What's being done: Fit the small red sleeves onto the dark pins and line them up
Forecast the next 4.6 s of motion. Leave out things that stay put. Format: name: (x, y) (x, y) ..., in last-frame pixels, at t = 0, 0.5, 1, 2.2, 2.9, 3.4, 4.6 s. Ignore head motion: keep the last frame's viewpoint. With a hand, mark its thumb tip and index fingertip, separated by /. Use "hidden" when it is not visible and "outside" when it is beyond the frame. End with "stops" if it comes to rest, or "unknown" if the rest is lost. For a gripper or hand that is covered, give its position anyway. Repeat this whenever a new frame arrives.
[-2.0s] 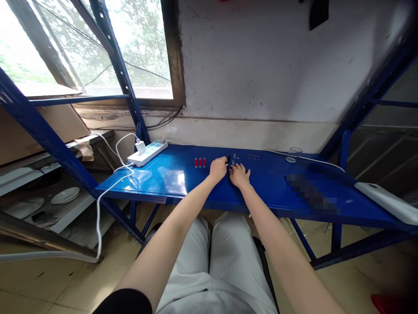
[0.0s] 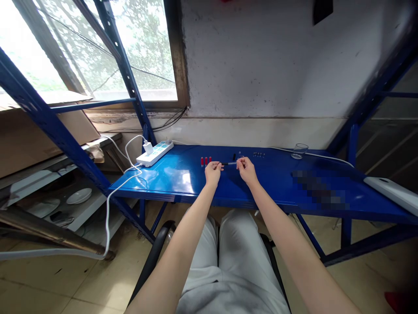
small dark sleeve: (223, 166) (226, 166) (230, 168) (216, 159) (216, 160) (215, 160) (218, 166)
left hand: (220, 164)/(220, 163) (226, 163)/(225, 165) (231, 166)/(228, 167) (215, 156)/(216, 157) (214, 158)/(216, 158) (214, 158)/(216, 157) (223, 163)/(225, 164)

